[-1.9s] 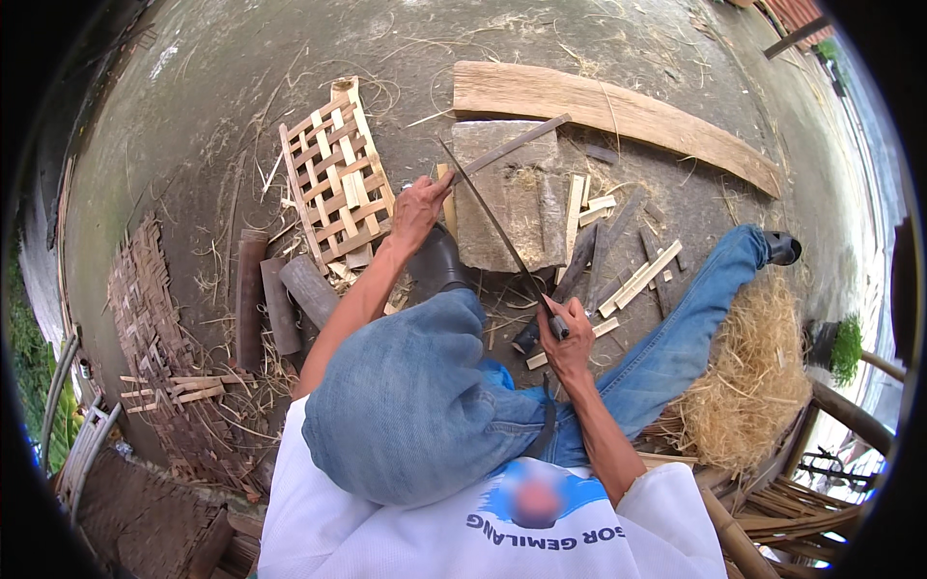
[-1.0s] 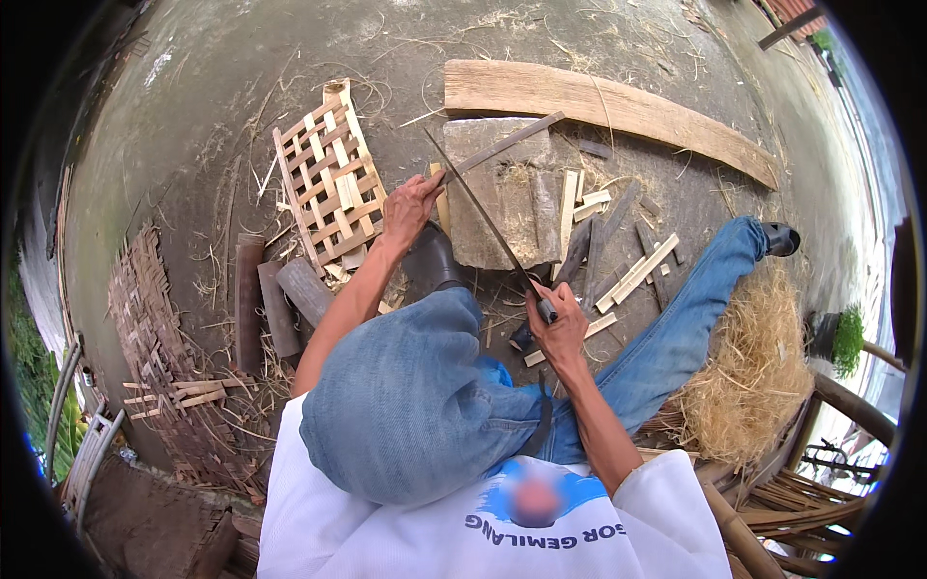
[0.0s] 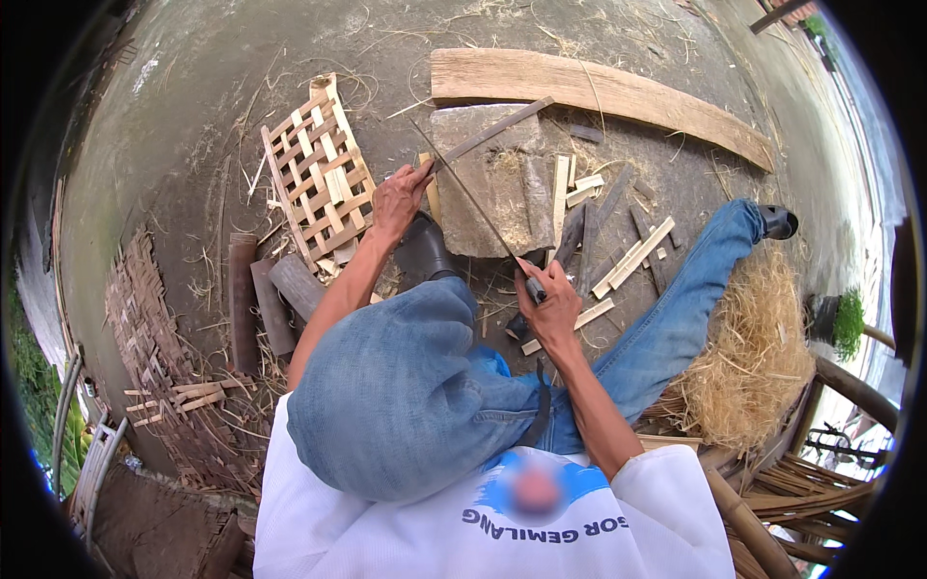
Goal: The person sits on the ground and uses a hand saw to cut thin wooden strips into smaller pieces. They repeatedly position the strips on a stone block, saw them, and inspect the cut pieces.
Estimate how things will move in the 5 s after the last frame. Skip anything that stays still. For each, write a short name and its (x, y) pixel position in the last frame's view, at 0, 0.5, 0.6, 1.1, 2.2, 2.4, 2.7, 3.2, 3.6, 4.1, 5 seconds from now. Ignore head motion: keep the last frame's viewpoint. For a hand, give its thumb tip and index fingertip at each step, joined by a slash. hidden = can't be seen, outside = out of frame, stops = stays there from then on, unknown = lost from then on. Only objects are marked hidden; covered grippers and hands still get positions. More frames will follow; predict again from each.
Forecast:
hand saw with black handle: (485, 220) (486, 219) (488, 225) (591, 193) (624, 203) (530, 217) (492, 240) (491, 248) (488, 246) (484, 242) (550, 200)
long dark bamboo strip: (487, 135) (490, 134) (490, 132) (481, 141) (489, 154) (488, 156) (487, 159) (490, 157) stops
left hand: (431, 179)/(433, 162) (430, 179)/(433, 162) (430, 178)/(433, 160) (435, 188)/(435, 158) (429, 205)/(431, 184) (428, 205)/(428, 185) (431, 206)/(427, 190) (431, 206)/(432, 190) (433, 204)/(434, 190) (431, 203)/(431, 189) (432, 204)/(436, 180)
right hand: (522, 282)/(521, 260) (519, 283)/(519, 261) (522, 288)/(521, 267) (589, 260)/(591, 262) (611, 275)/(611, 278) (559, 286)/(562, 273) (530, 303)/(529, 285) (530, 315)/(528, 293) (526, 316)/(524, 292) (522, 314)/(519, 289) (569, 283)/(574, 268)

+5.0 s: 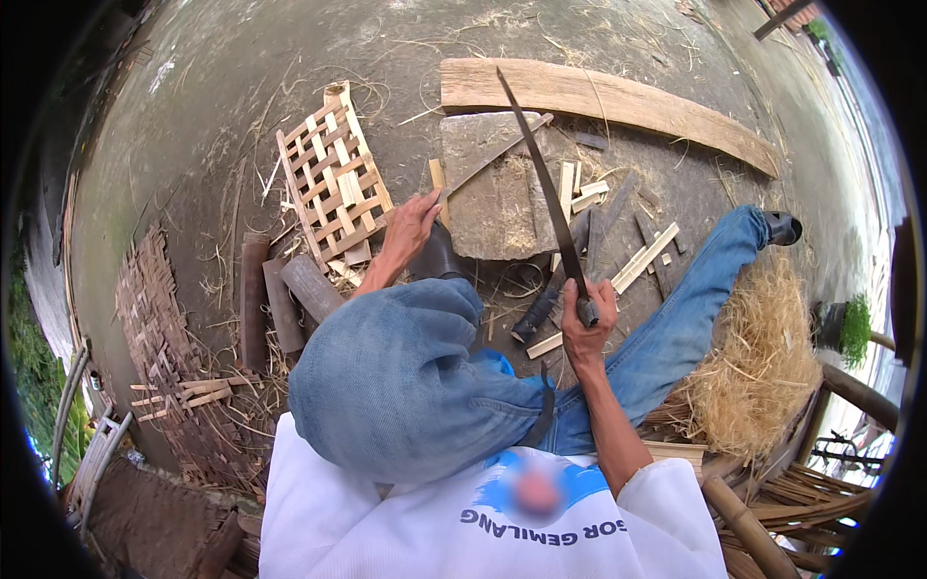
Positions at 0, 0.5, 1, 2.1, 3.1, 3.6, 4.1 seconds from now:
hand saw with black handle: (552, 203) (594, 239) (607, 229) stops
long dark bamboo strip: (494, 156) (501, 128) (565, 200) (560, 191) (491, 140) (499, 135) (478, 136)
left hand: (438, 209)/(442, 186) (447, 200)/(451, 182) (485, 235)/(491, 210) (486, 235)/(493, 210) (453, 210)/(464, 174) (457, 207)/(462, 176) (450, 200)/(439, 178)
right hand: (572, 284)/(576, 270) (577, 288)/(597, 273) (561, 198)/(532, 212) (507, 227)/(502, 236) (553, 265)/(543, 272) (560, 268)/(549, 274) (611, 271)/(625, 274)

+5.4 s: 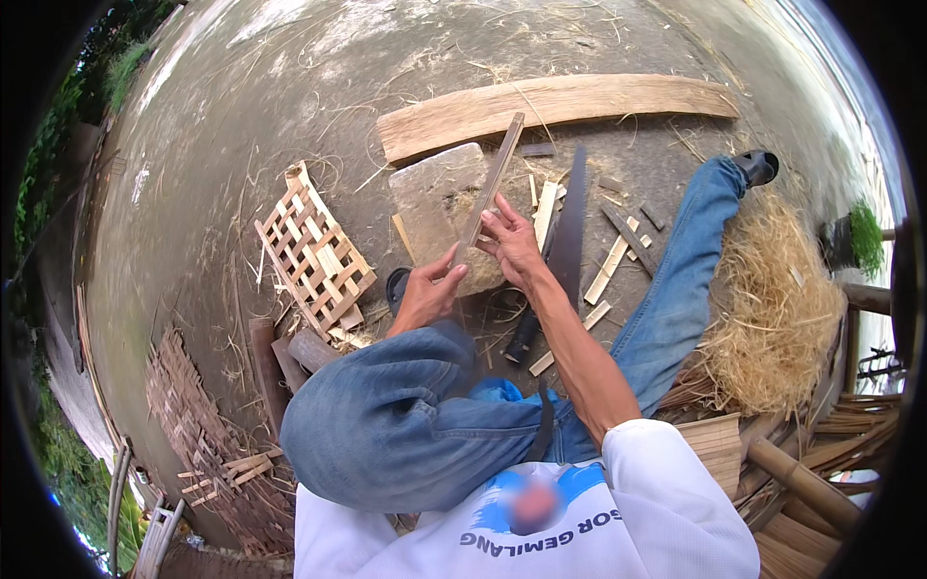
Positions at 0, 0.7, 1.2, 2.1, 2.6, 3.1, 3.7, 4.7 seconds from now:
long dark bamboo strip: (491, 184) (493, 186) (495, 184) (505, 187) (510, 190) (514, 188) (509, 185) (497, 207)
pale split bamboo strip: (494, 185) (495, 188) (497, 186) (507, 188) (512, 191) (516, 189) (511, 186) (616, 241)
left hand: (465, 271)/(458, 247) (468, 271)/(461, 244) (465, 267)/(457, 243) (462, 267)/(456, 244) (463, 269)/(459, 242) (467, 271)/(462, 243) (469, 271)/(464, 246) (446, 271)/(445, 253)
right hand: (484, 213)/(491, 193) (487, 213)/(495, 192) (487, 211)/(492, 189) (494, 218)/(497, 192) (500, 219)/(499, 194) (504, 220)/(503, 192) (500, 220)/(501, 194) (555, 253)/(551, 253)

